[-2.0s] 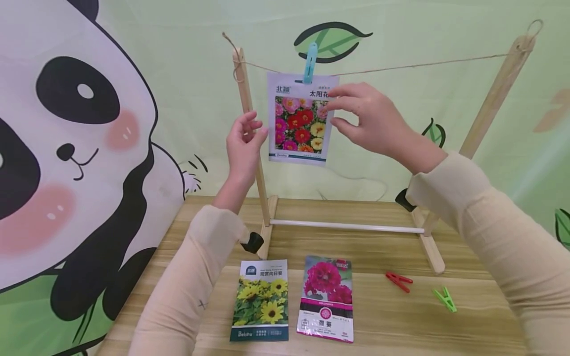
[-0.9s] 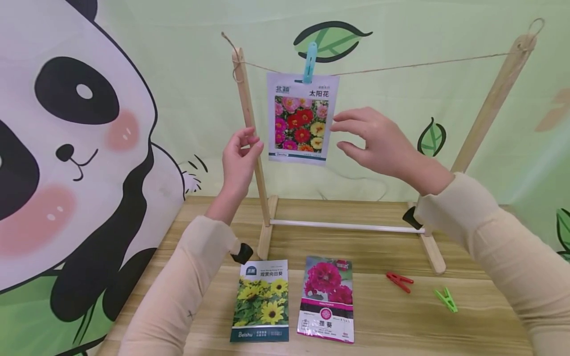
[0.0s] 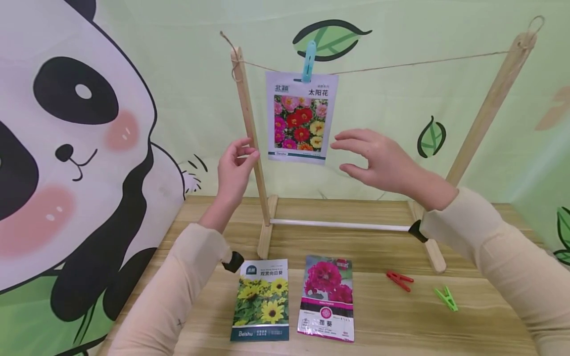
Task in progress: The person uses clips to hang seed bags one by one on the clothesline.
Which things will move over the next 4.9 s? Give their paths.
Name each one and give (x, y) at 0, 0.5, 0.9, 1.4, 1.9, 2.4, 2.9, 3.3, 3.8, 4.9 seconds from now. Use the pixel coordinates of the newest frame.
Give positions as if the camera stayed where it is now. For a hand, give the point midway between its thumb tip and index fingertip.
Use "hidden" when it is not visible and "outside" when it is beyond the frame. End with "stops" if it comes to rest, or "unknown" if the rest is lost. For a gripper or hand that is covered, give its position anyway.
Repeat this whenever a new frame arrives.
left hand: (255, 148) (254, 155) (254, 160) (254, 167) (254, 172) (255, 180) (254, 184) (254, 189) (256, 197) (255, 210)

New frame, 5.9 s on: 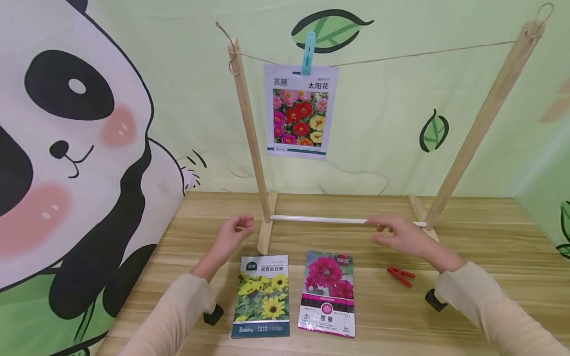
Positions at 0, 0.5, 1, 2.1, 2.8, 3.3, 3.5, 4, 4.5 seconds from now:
left hand: (254, 220) (251, 226) (249, 233) (245, 245) (245, 248) (246, 249) (247, 250) (247, 252) (248, 255)
right hand: (358, 227) (361, 235) (364, 239) (372, 248) (375, 252) (378, 256) (378, 258) (380, 261) (380, 264)

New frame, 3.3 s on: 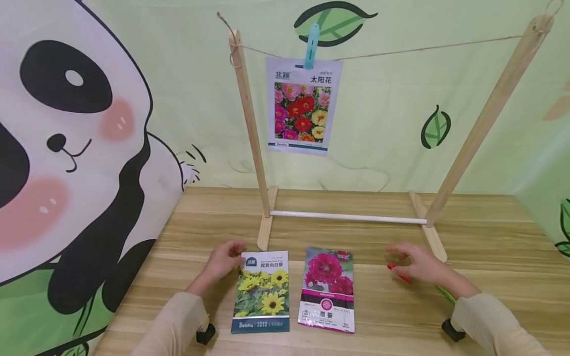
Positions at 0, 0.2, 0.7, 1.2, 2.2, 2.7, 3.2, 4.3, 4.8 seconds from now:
right hand: (378, 253) (378, 255) (380, 258) (380, 260) (389, 267) (392, 267) (393, 267) (393, 259) (393, 256)

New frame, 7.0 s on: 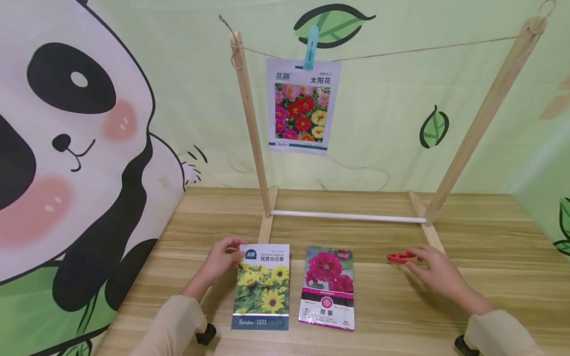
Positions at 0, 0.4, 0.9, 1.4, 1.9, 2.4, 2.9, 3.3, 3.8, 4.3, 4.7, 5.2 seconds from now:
yellow sunflower seed packet: (262, 287) (262, 285) (262, 283) (261, 280) (260, 278) (259, 276) (261, 274) (262, 270) (264, 264) (265, 260) (268, 256) (272, 252)
red clothes clip: (401, 257) (401, 256) (400, 255) (399, 249) (398, 247) (398, 243) (400, 242) (401, 241) (402, 236) stops
left hand: (246, 243) (246, 240) (246, 238) (245, 235) (244, 233) (244, 230) (244, 228) (243, 226) (244, 222) (244, 219) (245, 218) (248, 214)
right hand: (393, 250) (392, 248) (393, 247) (391, 242) (390, 241) (389, 238) (389, 237) (390, 235) (391, 233) (391, 232) stops

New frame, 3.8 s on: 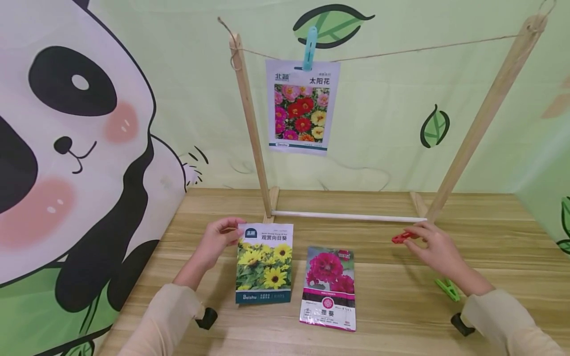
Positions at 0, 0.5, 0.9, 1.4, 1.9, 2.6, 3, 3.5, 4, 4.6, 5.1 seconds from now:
yellow sunflower seed packet: (265, 264) (266, 260) (269, 256) (273, 252) (277, 250) (281, 248) (284, 246) (287, 244) (291, 244) (292, 241) (298, 237)
red clothes clip: (403, 236) (404, 235) (404, 234) (404, 233) (403, 232) (402, 231) (402, 228) (402, 226) (401, 225) (400, 220) (399, 211)
left hand: (244, 223) (245, 220) (246, 218) (249, 215) (252, 214) (255, 212) (258, 210) (260, 208) (264, 207) (265, 205) (270, 201)
right hand: (392, 233) (392, 231) (392, 229) (391, 228) (390, 228) (389, 226) (389, 222) (389, 221) (389, 220) (388, 216) (388, 208)

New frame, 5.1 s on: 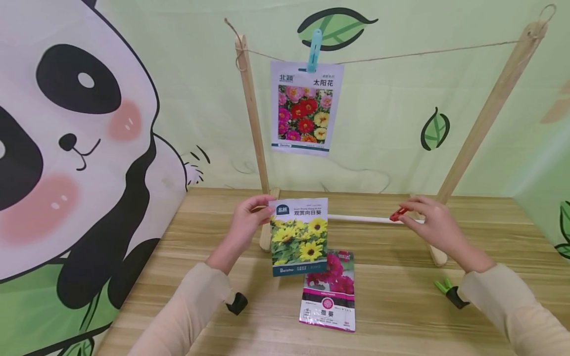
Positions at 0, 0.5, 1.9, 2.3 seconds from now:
yellow sunflower seed packet: (299, 237) (302, 234) (318, 229) (322, 228)
red clothes clip: (400, 213) (400, 209) (402, 196) (402, 192)
left hand: (272, 201) (276, 199) (292, 193) (296, 192)
right hand: (388, 209) (389, 206) (393, 192) (393, 189)

